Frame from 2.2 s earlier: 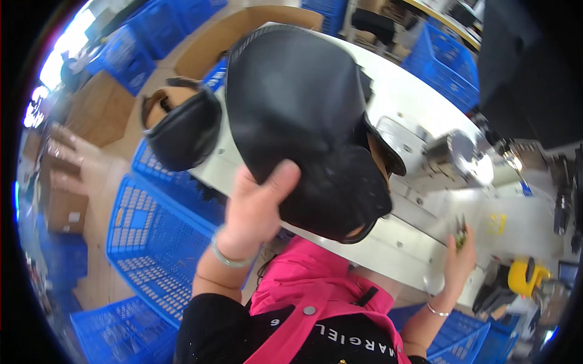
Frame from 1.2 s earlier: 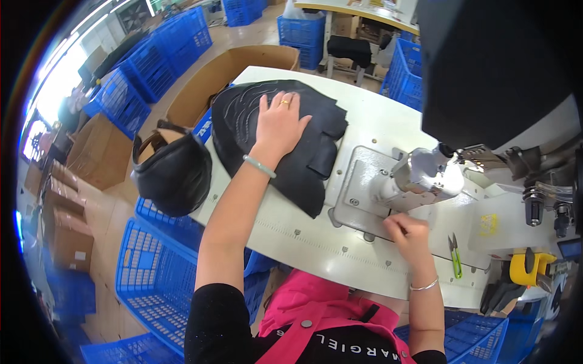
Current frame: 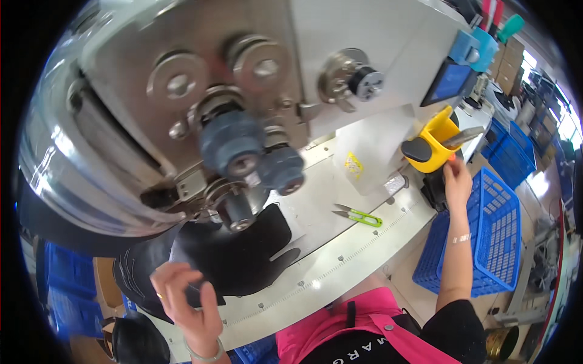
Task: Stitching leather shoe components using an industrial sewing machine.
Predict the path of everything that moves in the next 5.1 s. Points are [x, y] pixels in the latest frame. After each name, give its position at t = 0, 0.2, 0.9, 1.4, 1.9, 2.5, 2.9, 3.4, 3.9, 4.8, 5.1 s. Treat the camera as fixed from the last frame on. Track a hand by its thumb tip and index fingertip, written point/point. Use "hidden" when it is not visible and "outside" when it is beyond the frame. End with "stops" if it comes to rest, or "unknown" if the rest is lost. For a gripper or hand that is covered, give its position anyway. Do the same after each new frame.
green thread snips: [359, 217] [359, 217] [367, 239] [373, 259] [344, 296] [370, 235] [356, 209] stops
black leather vamp piece: [232, 253] [229, 246] [229, 246] [229, 246] [229, 246] [229, 246] [229, 246] [229, 246] [229, 246] [240, 240] [242, 240]
black leather quarter piece with tan lining: [435, 189] [442, 185] [303, 264] [310, 218] [310, 220] [314, 224] [354, 226] [356, 238] [308, 242] [276, 230] [277, 227]
left hand: [207, 283]/[197, 274] [252, 301]/[248, 295] [264, 333]/[231, 317] [326, 300]/[328, 283] [330, 287]/[329, 289] [327, 295]/[322, 293] [329, 309]/[326, 303] [316, 314]/[322, 298] [280, 294]/[291, 283] [251, 253]/[253, 247] [257, 257]/[246, 243]
right hand: [443, 167]/[446, 162] [448, 141]/[453, 134] [361, 227]/[360, 204] [369, 255]/[370, 259] [348, 296]/[356, 304] [377, 242]/[380, 233] [340, 285]/[332, 275] [320, 262]/[319, 254] [305, 263]/[290, 263] [272, 226]/[259, 211] [273, 219]/[261, 203]

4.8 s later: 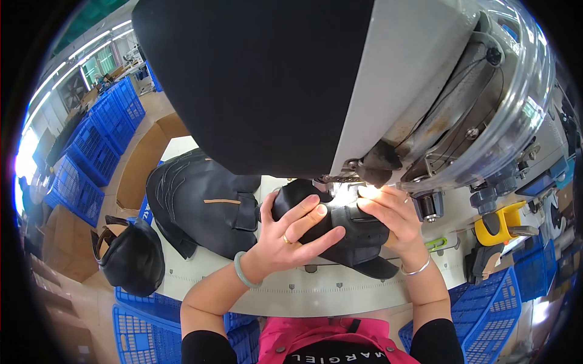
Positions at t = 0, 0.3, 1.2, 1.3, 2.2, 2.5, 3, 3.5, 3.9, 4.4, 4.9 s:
black leather vamp piece: [314, 218] [315, 219] [309, 218] [310, 219] [333, 235] [332, 234] [331, 236] [332, 230] [339, 223] [337, 218] [327, 218]
black leather quarter piece with tan lining: [357, 227] [357, 225] [361, 222] [362, 223] [342, 196] [342, 196] [342, 195] hidden hidden hidden hidden
left hand: [322, 236]/[339, 233] [325, 242]/[332, 226] [321, 252]/[331, 214] [329, 260]/[332, 213] [296, 247]/[324, 209] [294, 244]/[322, 208] [293, 243]/[322, 207] [295, 232]/[318, 198] [307, 231]/[321, 195] [313, 183]/[321, 165] [318, 200]/[310, 170]
right hand: [362, 223]/[362, 204] [363, 217]/[365, 199] [373, 209]/[365, 196] [388, 203]/[384, 193] [363, 225]/[353, 209] [364, 221]/[353, 206] [362, 224]/[352, 206] [363, 214]/[352, 197] [361, 211]/[355, 194] [351, 229]/[354, 194] [383, 217]/[357, 195]

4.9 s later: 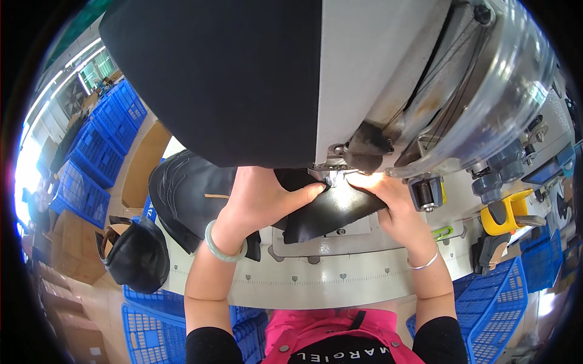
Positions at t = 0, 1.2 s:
left hand: [317, 190]/[307, 159] [298, 184]/[302, 162]

